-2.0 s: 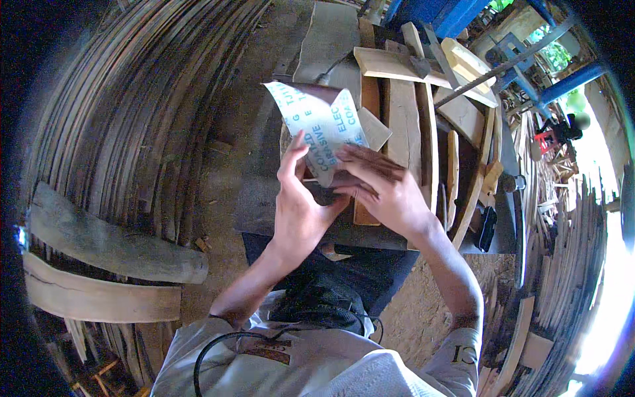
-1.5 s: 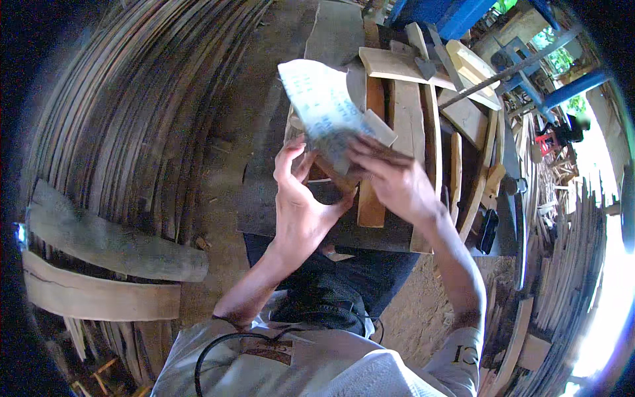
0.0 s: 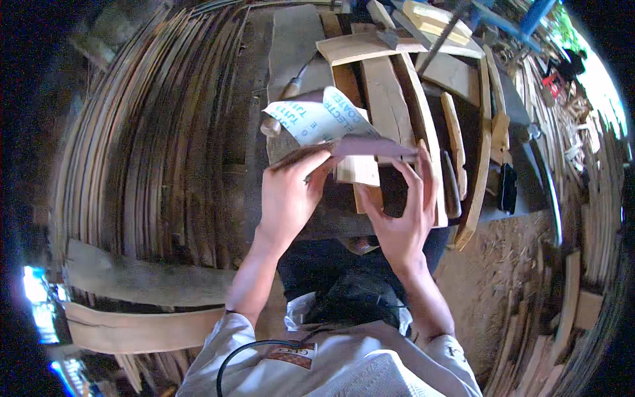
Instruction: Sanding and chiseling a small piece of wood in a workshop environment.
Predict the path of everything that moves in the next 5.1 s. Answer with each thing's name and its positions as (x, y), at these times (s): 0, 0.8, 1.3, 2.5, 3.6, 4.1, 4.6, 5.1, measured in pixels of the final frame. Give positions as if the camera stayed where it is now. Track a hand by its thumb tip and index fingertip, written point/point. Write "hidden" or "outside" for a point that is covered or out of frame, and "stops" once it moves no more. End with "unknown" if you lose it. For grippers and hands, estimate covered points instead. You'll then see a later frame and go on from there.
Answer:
sandpaper sheet with blue-printed backing: (332, 127) (335, 126) (322, 120) (285, 149) (292, 156) (295, 154) (290, 157) (297, 146)
small pale wood block: (357, 167) (362, 168) (364, 170) (537, 197) (527, 176) stops
black phone-like object: (507, 189) (507, 189) (507, 189) (507, 189) (508, 188) (525, 107) (503, 104) hidden
left hand: (326, 168)/(330, 153) (351, 161)/(355, 153) (344, 152)/(346, 145) (297, 180)/(289, 176) (298, 192)/(298, 186) (305, 189)/(301, 193) (314, 194)/(309, 192) (323, 186)/(316, 179)
right hand: (367, 187)/(399, 157) (356, 203)/(356, 181) (358, 208)/(361, 185) (541, 229)/(546, 231) (501, 198)/(518, 192) (524, 109)/(530, 116) (500, 104)/(512, 107) (480, 129)/(478, 113)

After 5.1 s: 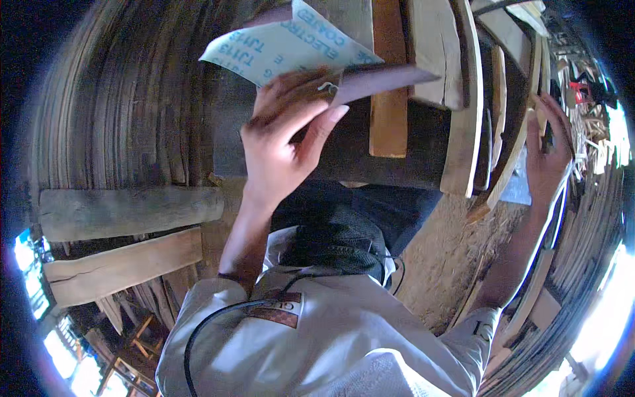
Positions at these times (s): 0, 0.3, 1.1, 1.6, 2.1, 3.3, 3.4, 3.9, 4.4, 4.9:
sandpaper sheet with blue-printed backing: (308, 52) (304, 56) (503, 102) (532, 123) stops
yellow-orange wood block: outside outside outside outside outside outside outside (350, 47) (343, 51) (343, 51)
wooden-handled chisel: outside outside outside outside outside outside outside outside outside (359, 64)
left hand: (336, 111)/(328, 101) (333, 116)/(332, 105) (325, 76)/(359, 36) unknown
right hand: (534, 112)/(537, 96) (487, 128)/(492, 94) (525, 185)/(532, 162) (510, 194)/(536, 171) (510, 208)/(529, 204) (512, 225)/(524, 218) (511, 226)/(522, 217) (509, 231)/(520, 217) (516, 248)/(526, 229) (362, 138)/(352, 69)

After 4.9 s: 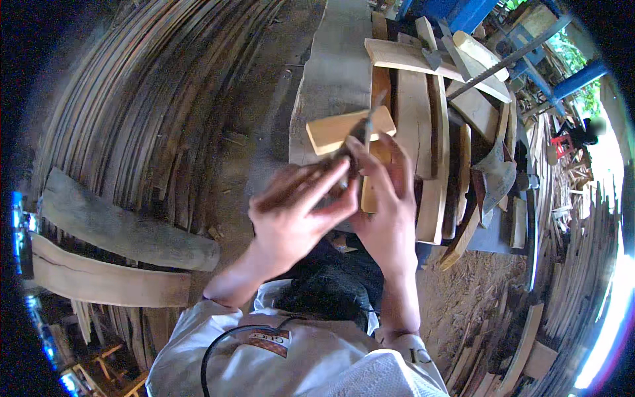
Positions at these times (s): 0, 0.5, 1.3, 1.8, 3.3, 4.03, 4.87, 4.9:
wooden-handled chisel: (359, 139) (476, 195) (455, 224) (462, 242) (440, 227) (424, 233) (372, 241) (371, 240)
left hand: (347, 189)/(347, 159) (316, 152)/(338, 119) (336, 201)/(351, 160) (347, 207)/(357, 165) (340, 205)/(359, 172) (362, 183)/(327, 133) (365, 183)/(333, 128) (363, 186)/(333, 128)
right hand: (357, 193)/(355, 142) (461, 204)/(476, 207) (445, 245)/(464, 244) (455, 274)/(477, 281) (435, 249)/(448, 241) (417, 265)/(436, 246) (348, 272)/(368, 263) (348, 273)/(367, 264)

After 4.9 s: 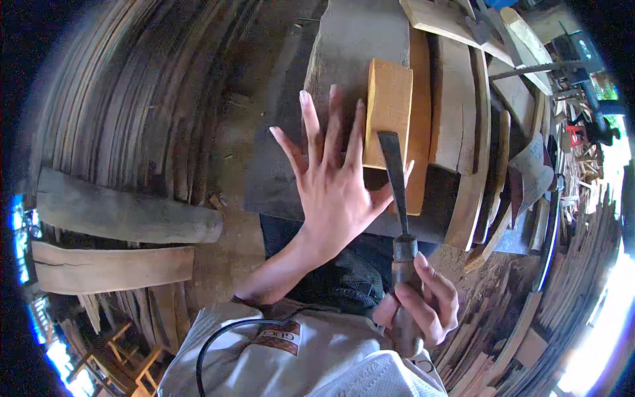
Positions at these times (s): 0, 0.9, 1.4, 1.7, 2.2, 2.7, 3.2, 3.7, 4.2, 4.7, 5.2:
wooden-handled chisel: (405, 261) (411, 230) (421, 241) (387, 241) (416, 239) (370, 221) (320, 224) (345, 222) (343, 229) (349, 225) (344, 231)
left hand: (392, 177)/(359, 105) (399, 175)/(354, 106) (391, 169)/(352, 105) (393, 163)/(350, 102) (369, 231)/(387, 207) (362, 225)/(380, 212) (339, 235)/(338, 257) (356, 243)/(363, 247) (353, 274)/(347, 262) (360, 269)/(345, 267) (354, 279)/(339, 269)
right hand: (373, 292)/(398, 286) (393, 256)/(405, 239) (407, 264)/(423, 246) (367, 254)/(372, 243) (374, 246)/(412, 236) (401, 303)/(416, 260) (343, 166)/(410, 143) (345, 168)/(407, 144) (342, 169)/(404, 145) stops

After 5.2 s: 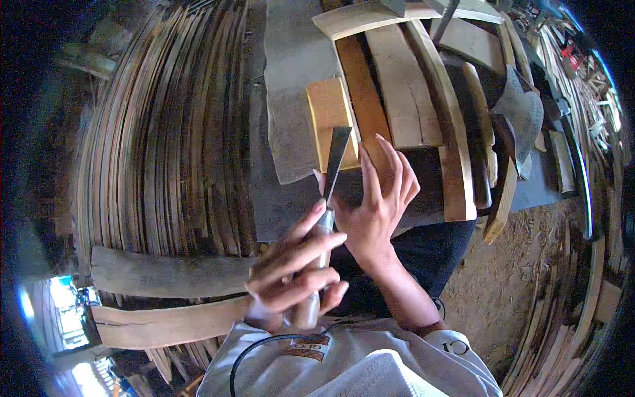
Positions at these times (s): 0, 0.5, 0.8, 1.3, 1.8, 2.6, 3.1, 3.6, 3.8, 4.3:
sandpaper sheet with blue-printed backing: (518, 119) (518, 119) (518, 119) (518, 119) (518, 119) (521, 110) (466, 57) (321, 126) (344, 83) (331, 98)
yellow-orange wood block: (332, 124) (333, 125) (336, 123) (333, 125) (332, 122) (334, 123) (327, 138) (361, 114) (335, 162) (335, 171)
wooden-handled chisel: (320, 233) (281, 138) (288, 93) (270, 93) (278, 89) (253, 95) stops
left hand: (346, 274)/(329, 267) (318, 147)/(312, 138) (333, 78)/(337, 59) (308, 80)/(306, 50) (275, 81)/(281, 59) (372, 160)/(345, 119) (347, 181)/(308, 152) (351, 192)/(292, 178) (352, 192)/(297, 185) (350, 190)/(298, 187)
right hand: (328, 185)/(363, 144) (327, 176)/(365, 139) (330, 172)/(369, 138) (330, 174)/(368, 141) (326, 169)/(376, 127) (500, 138)/(513, 124) (480, 129)/(482, 112) (366, 188)/(336, 179) (380, 152)/(352, 138) (378, 167)/(333, 153)

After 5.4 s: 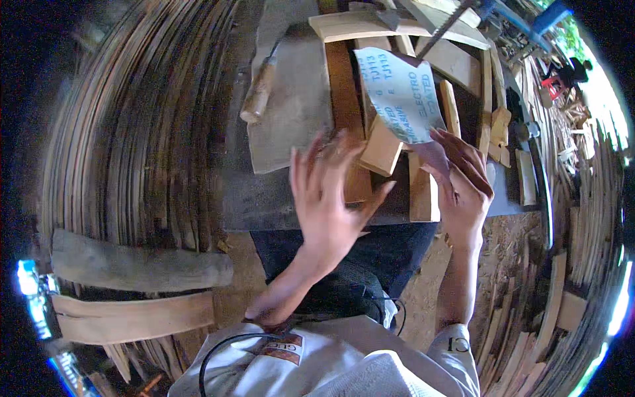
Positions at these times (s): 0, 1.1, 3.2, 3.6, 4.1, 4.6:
sandpaper sheet with blue-printed backing: (403, 104) (379, 109) (461, 123) stops
yellow-orange wood block: (383, 147) (385, 146) (377, 123) (372, 126) (323, 119) (319, 114)
left hand: (378, 181)/(358, 146) (372, 151)/(363, 146) unknown
right hand: (428, 166)/(433, 157) (350, 168)/(409, 155) (375, 163)/(395, 152) (382, 168)/(400, 156) (345, 157)/(355, 146) (328, 161)/(345, 143)

